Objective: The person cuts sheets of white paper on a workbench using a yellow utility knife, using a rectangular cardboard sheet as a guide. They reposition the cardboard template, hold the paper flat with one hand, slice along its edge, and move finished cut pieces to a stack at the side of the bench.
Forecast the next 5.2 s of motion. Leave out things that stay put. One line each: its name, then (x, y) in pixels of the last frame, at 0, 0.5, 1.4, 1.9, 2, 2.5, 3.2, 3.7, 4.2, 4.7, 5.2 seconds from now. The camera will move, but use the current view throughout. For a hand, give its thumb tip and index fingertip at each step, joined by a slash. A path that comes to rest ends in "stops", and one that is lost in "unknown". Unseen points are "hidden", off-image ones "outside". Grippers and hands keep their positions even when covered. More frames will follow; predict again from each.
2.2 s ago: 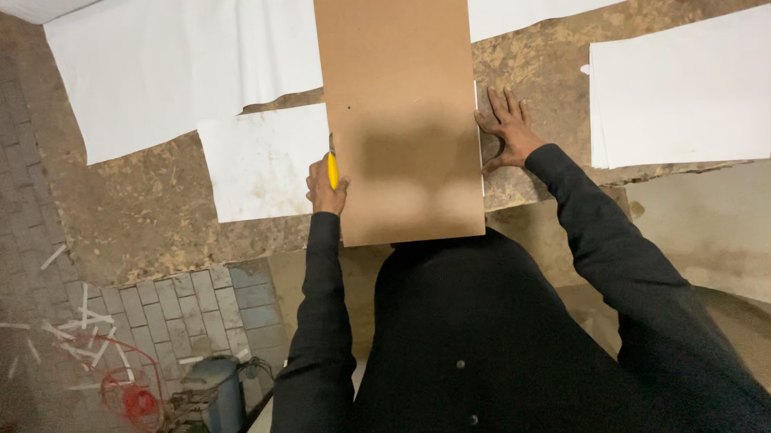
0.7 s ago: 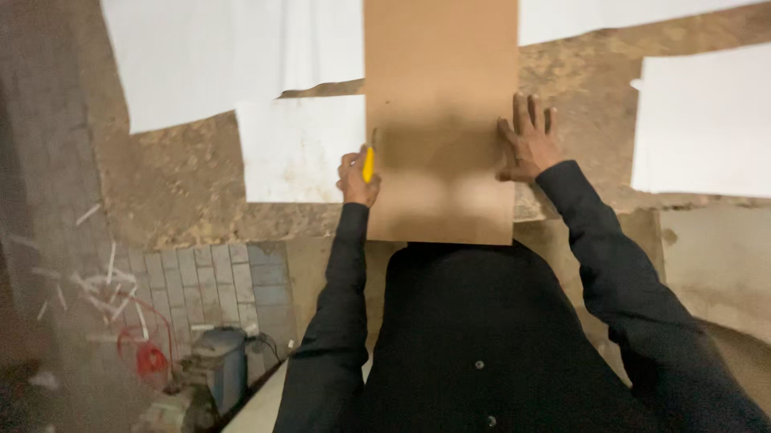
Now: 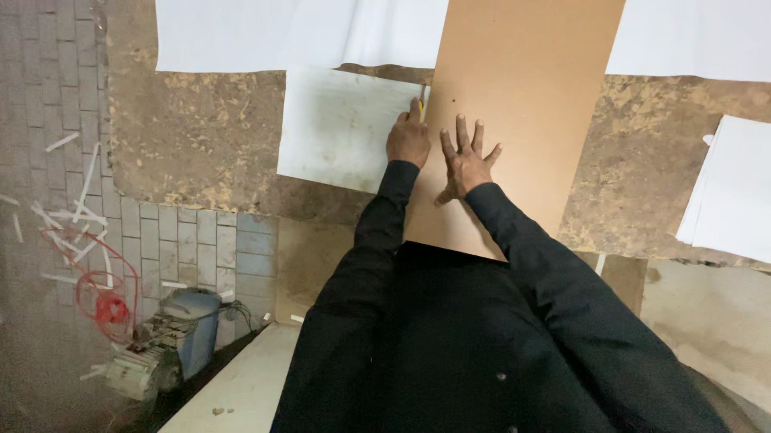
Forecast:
brown cardboard template: (516, 120) (516, 120) (516, 120) (516, 122) (515, 121) (466, 105) (472, 82) (494, 82) (543, 95) (523, 100) (523, 100)
yellow utility knife: (420, 108) (424, 107) (403, 224) (410, 213) (413, 214) (441, 240) (436, 232) (475, 229) (573, 253) (286, 127) (264, 81)
clean white paper piece: (565, 175) (565, 175) (565, 175) (565, 175) (565, 175) (565, 175) (551, 170) (769, 211) (762, 201) (756, 191) (756, 191)
stained white paper piece: (347, 127) (347, 127) (347, 127) (347, 127) (347, 127) (347, 127) (347, 127) (347, 127) (347, 127) (367, 130) (346, 130)
left hand: (427, 122)/(414, 89) (424, 120)/(423, 89) (399, 249)/(398, 222) (420, 225)/(404, 200) (425, 226)/(407, 199) (439, 237)/(441, 218) (433, 235)/(434, 213) (471, 235)/(474, 214) (553, 249)/(559, 236) (308, 126)/(277, 120) (288, 83)/(258, 61)
right hand: (438, 210)/(445, 132) (438, 209)/(444, 131) (442, 208)/(446, 132) (528, 256)/(558, 232) (532, 260)/(562, 237) (485, 225)/(489, 191) (598, 129)/(623, 121) outside unknown

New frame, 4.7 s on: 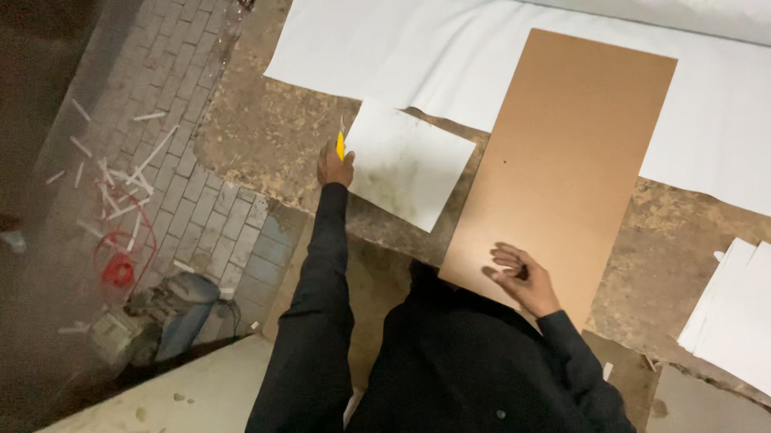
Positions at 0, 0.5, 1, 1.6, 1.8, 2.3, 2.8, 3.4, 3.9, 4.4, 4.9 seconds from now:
yellow utility knife: (341, 143) (337, 103) (387, 264) (388, 245) (371, 215) (420, 201) (443, 213) stops
stained white paper piece: (406, 165) (387, 158) (414, 195) (426, 201) (437, 198) (476, 254) (508, 260) stops
left hand: (359, 148)/(336, 136) (354, 110)/(338, 88) (378, 254)/(390, 247) (379, 242)/(384, 231) (377, 214)/(374, 205) (435, 215)/(427, 203) (453, 232)/(437, 206) (455, 233)/(439, 216) stops
right hand: (495, 275)/(500, 246) (429, 235)/(427, 225) (467, 201)/(471, 190) (477, 218)/(494, 209) (490, 209)/(517, 198) (528, 267)/(570, 266) (570, 269)/(597, 269) (580, 265)/(598, 272) stops

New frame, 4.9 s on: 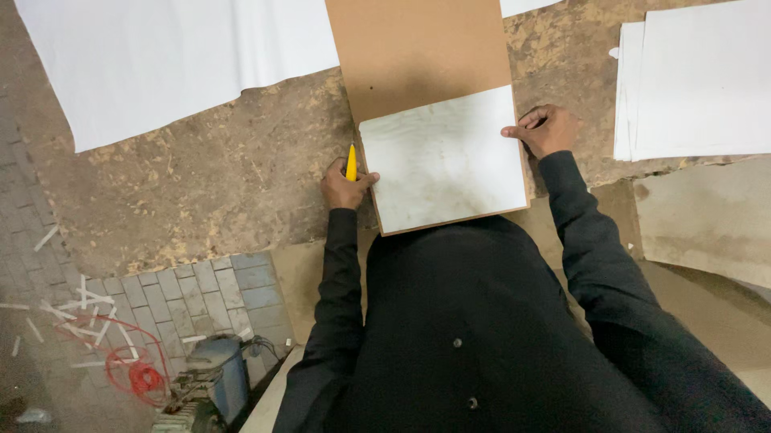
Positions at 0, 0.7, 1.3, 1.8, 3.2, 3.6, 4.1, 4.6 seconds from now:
yellow utility knife: (352, 162) (352, 159) (341, 158) (341, 158) (303, 170) (275, 173) stops
stained white paper piece: (443, 160) (440, 164) (440, 173) (644, 126) (697, 78) stops
left hand: (377, 176)/(356, 173) (377, 174)/(355, 171) (363, 165)/(348, 166) (362, 162)/(348, 164) (311, 154)/(303, 148) (292, 162)/(277, 149) (301, 166)/(282, 148) (300, 167)/(282, 149)
right hand: (505, 130)/(525, 127) (460, 140)/(459, 84) (459, 139)/(461, 106) (706, 95)/(702, 67) (497, 141)/(517, 110) (487, 142)/(512, 112) (485, 142)/(509, 116) (485, 140)/(507, 117)

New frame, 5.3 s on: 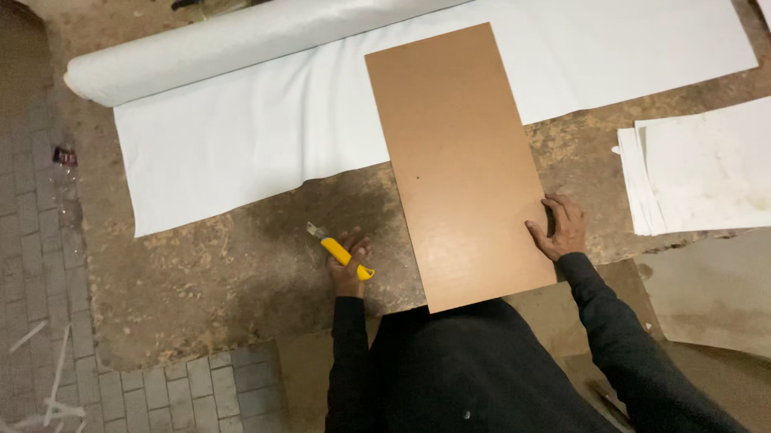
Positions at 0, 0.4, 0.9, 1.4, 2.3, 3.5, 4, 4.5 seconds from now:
yellow utility knife: (339, 251) (338, 250) (341, 252) (354, 242) (509, 218) (506, 216) stops
stained white paper piece: (711, 168) (711, 168) (711, 168) (711, 168) (701, 167) (693, 172) (695, 173) outside
stack of small white sheets: (699, 168) (699, 168) (699, 168) (699, 168) (705, 168) (701, 168) (707, 170) outside
left hand: (362, 248)/(346, 233) (363, 248)/(349, 230) (362, 247)/(349, 230) (376, 242)/(366, 232) (513, 218)/(505, 214) (509, 219)/(502, 215) stops
right hand: (527, 223)/(544, 200) (527, 223)/(545, 200) (528, 223)/(545, 201) (731, 186)/outside (736, 151)/outside (724, 137)/outside (738, 159)/(750, 140) outside

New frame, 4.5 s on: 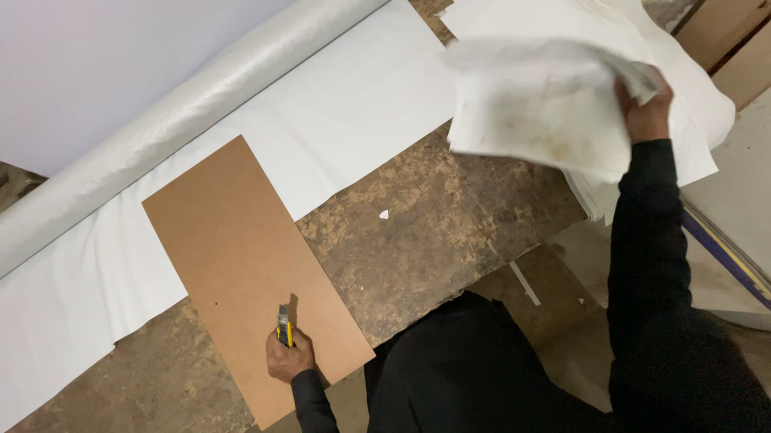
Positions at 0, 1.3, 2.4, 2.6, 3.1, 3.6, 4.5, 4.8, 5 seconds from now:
brown cardboard template: (255, 279) (264, 271) (351, 286) (389, 268) (382, 276) stops
yellow utility knife: (284, 326) (284, 369) (222, 408) (239, 353) (80, 385) (92, 354) (77, 333) (81, 342) (66, 355)
large white paper roll: (205, 114) (205, 114) (205, 114) (205, 114) (205, 114) (132, 192) (141, 177) (141, 178) (139, 185)
left hand: (290, 327)/(282, 330) (293, 361)/(286, 367) (244, 404)/(232, 396) (249, 356)/(234, 346) (63, 369)/(73, 366) (113, 348)/(84, 351) (76, 341)/(66, 336) (67, 348)/(66, 348) (55, 359)/(53, 363)
right hand: (625, 74)/(621, 70) (359, 225)/(355, 215) (431, 270)/(431, 271) (466, 284)/(472, 290) (371, 182)/(371, 185) (342, 164)/(363, 175) (322, 144)/(333, 144) (321, 141)/(333, 141) (325, 146)/(335, 152)

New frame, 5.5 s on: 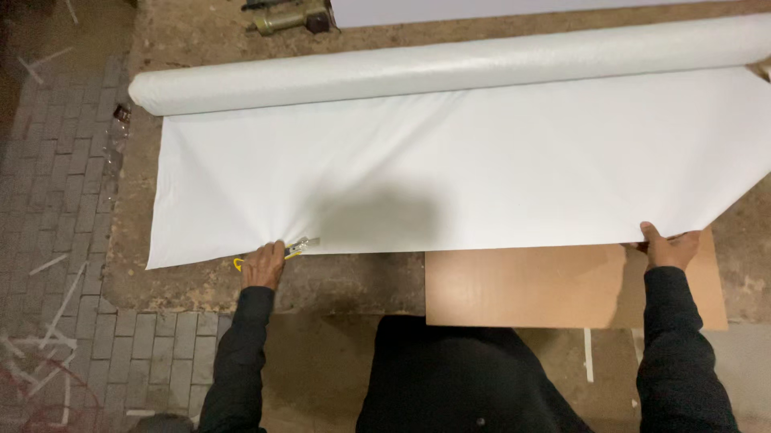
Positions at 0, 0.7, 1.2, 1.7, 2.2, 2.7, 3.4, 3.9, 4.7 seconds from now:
brown cardboard template: (566, 286) (566, 286) (566, 286) (566, 286) (566, 286) (566, 286) (549, 308) (564, 306) outside
yellow utility knife: (289, 250) (272, 286) (285, 289) (327, 214) (390, 84) (382, 123) (379, 262) (418, 323) (458, 415)
large white paper roll: (452, 114) (436, 156) (427, 154) (415, 146) (439, 130) (412, 132) stops
left hand: (275, 253)/(275, 255) (257, 291)/(257, 290) (274, 291)/(277, 282) (320, 219)/(316, 200) (393, 109)/(390, 67) (386, 129)/(380, 108) (386, 262)/(373, 255) (443, 319)/(423, 312) outside/(465, 407)
right hand: (644, 220)/(683, 206) (637, 281)/(692, 273) (701, 282)/(731, 260) (629, 226)/(683, 215) (520, 241)/(571, 215) (539, 244)/(581, 221) (655, 301)/(663, 310) (668, 307)/(675, 304) outside

